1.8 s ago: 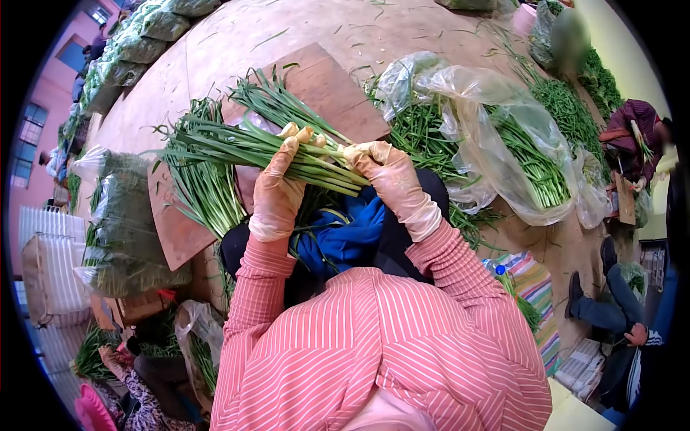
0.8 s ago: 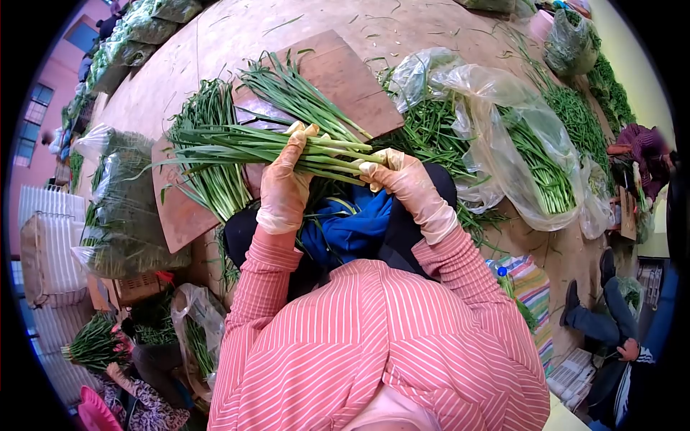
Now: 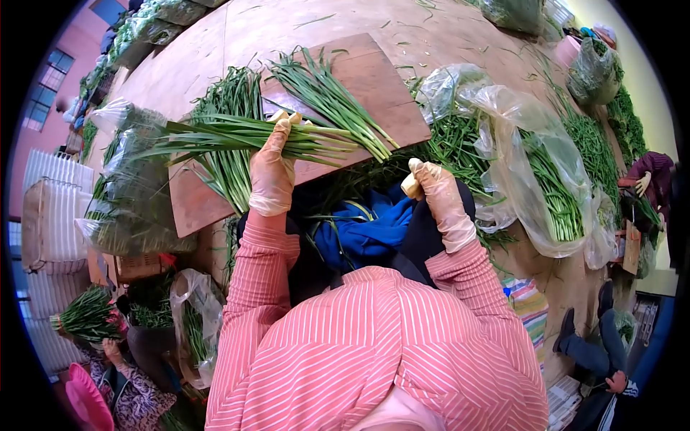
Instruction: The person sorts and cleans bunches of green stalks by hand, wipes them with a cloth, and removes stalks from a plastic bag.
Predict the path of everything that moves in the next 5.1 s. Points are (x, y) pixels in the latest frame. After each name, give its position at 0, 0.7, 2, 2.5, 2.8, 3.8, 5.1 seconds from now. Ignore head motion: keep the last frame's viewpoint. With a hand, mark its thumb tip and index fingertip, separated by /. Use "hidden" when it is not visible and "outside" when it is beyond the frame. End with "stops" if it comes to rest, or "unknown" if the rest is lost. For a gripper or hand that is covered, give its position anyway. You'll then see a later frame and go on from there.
bunch of green stalks: (253, 137) (273, 131) (270, 138) (264, 130) (256, 93) (398, 160) (365, 166)
left hand: (282, 123)/(287, 112) (307, 129)/(313, 120) (312, 146)/(321, 138) (297, 143)/(312, 133) (291, 113)/(298, 110) (360, 158)/(366, 152) (326, 157)/(324, 153)
right hand: (411, 167)/(408, 181) (367, 176)/(378, 174) (344, 191)/(355, 172) (321, 200)/(324, 210) (345, 197)/(348, 185) (412, 176)/(411, 164) (464, 182)/(472, 155)

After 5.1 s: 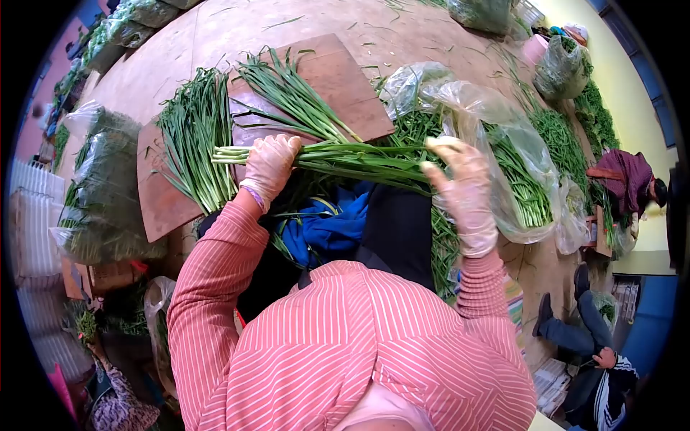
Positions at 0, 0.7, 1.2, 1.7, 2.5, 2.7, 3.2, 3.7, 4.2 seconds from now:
bunch of green stalks: (329, 159) (337, 147) (341, 107) (305, 114) (211, 142) (161, 146) (188, 148) hidden hidden
left hand: (291, 152)/(289, 147) (306, 142)/(306, 141) (321, 134)/(319, 132) (321, 131)/(335, 127) (232, 137)/(227, 138) (177, 144)/(174, 144) (201, 137)/(173, 144) (265, 142)/(272, 143) (258, 153)/(272, 145)
right hand: (427, 168)/(433, 142) (435, 167)/(437, 155) (437, 141)/(441, 141) (319, 186)/(322, 192) (306, 210)/(316, 207) (313, 206)/(321, 204) (330, 160)/(335, 154) (316, 156)/(327, 155) (336, 158)/(343, 153)

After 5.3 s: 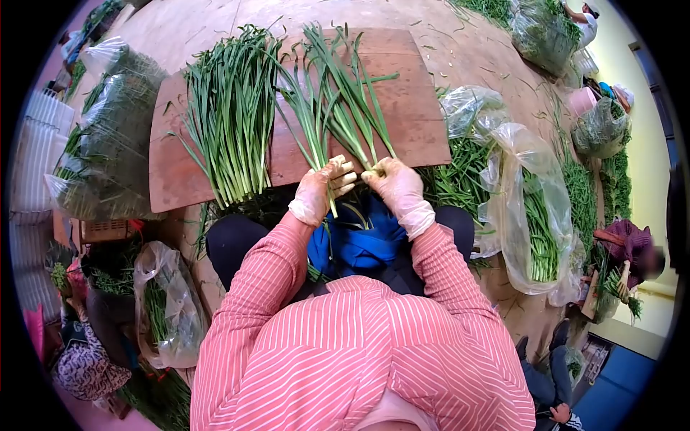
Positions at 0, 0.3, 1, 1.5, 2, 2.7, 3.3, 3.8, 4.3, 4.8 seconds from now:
loose bunch of green stalks: (340, 108) (340, 108) (324, 116) (330, 119) (340, 123) (373, 116) (381, 128) (393, 123) (394, 126) (386, 136)
left hand: (333, 159)/(345, 158) (331, 158)/(337, 161) (337, 158)/(349, 158) (344, 166)/(356, 169) (355, 178)/(371, 178) (378, 205)/(373, 203) (359, 195)/(378, 205) (363, 189)/(379, 198) (378, 201)/(382, 206) (375, 208)/(381, 211)
right hand: (365, 175)/(379, 173) (359, 170)/(379, 159) (359, 169)/(370, 160) (351, 191)/(356, 191) (336, 203)/(340, 206) (340, 144)/(361, 138) (359, 162)/(361, 168) (359, 169)/(356, 169) (377, 168)/(368, 168) (368, 183)/(362, 184)

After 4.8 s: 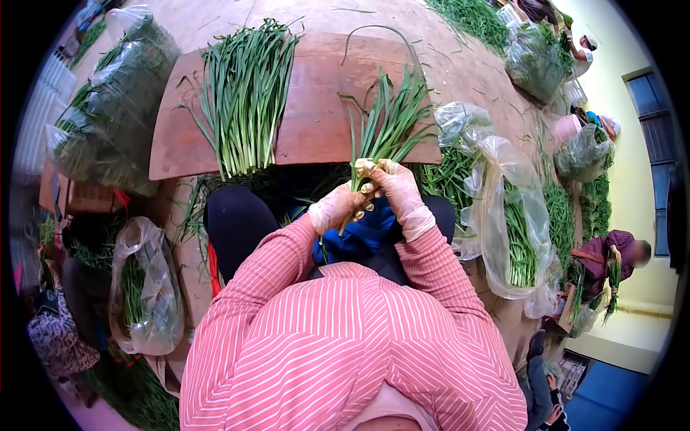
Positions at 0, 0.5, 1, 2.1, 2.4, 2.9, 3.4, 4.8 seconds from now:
loose bunch of green stalks: (379, 140) (370, 133) (318, 114) (355, 81) (363, 72) (318, 90) (263, 90) (221, 106)
left hand: (374, 188)/(378, 194) (363, 174)/(372, 172) (349, 158)/(360, 157) (378, 142)/(379, 130) (361, 124)/(365, 107) (336, 97)/(333, 98) (268, 107)/(266, 102) (227, 96)/(206, 91)
right hand: (369, 165)/(363, 167) (462, 144)/(453, 139) (351, 183)/(363, 192) (334, 184)/(336, 165) (345, 115)/(332, 119) (324, 151)/(323, 157) (298, 148)/(300, 151) (272, 125)/(278, 108)

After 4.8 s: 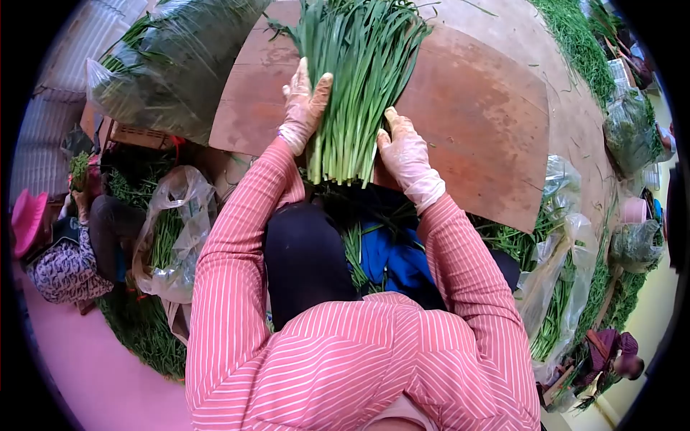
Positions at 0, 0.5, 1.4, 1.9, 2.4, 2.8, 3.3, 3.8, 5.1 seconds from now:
left hand: (331, 79)/(301, 58) (359, 86)/(312, 51) (347, 96)/(315, 62) (349, 94)/(317, 61) (349, 110)/(304, 63) (345, 114)/(320, 67) stops
right hand: (380, 132)/(391, 111) (419, 140)/(427, 115) (322, 178)/(342, 163) (331, 166)/(351, 170) (373, 244)/(368, 230) (358, 187)/(354, 174) (341, 164)/(356, 166) (340, 188)/(351, 184) (328, 175)/(347, 172)

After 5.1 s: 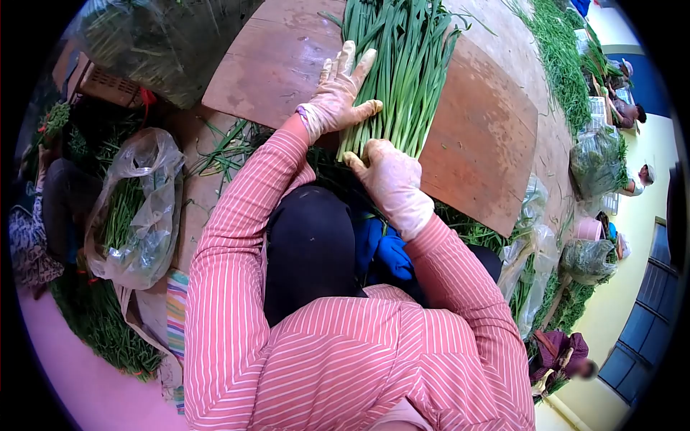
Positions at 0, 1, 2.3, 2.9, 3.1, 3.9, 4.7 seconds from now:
large pile of green stalks: (397, 73) (397, 73) (397, 73) (397, 65) (395, 69) (416, 22) (416, 22)
clear plastic bag of stalks: (534, 275) (534, 275) (534, 275) (534, 275) (534, 275) (534, 275) (531, 324)
right hand: (350, 158)/(368, 158) (371, 165)/(377, 157) (369, 169)/(371, 171) (404, 124)/(406, 108) (443, 165)/(455, 140) (432, 322)/(440, 319) (489, 316)/(489, 315)

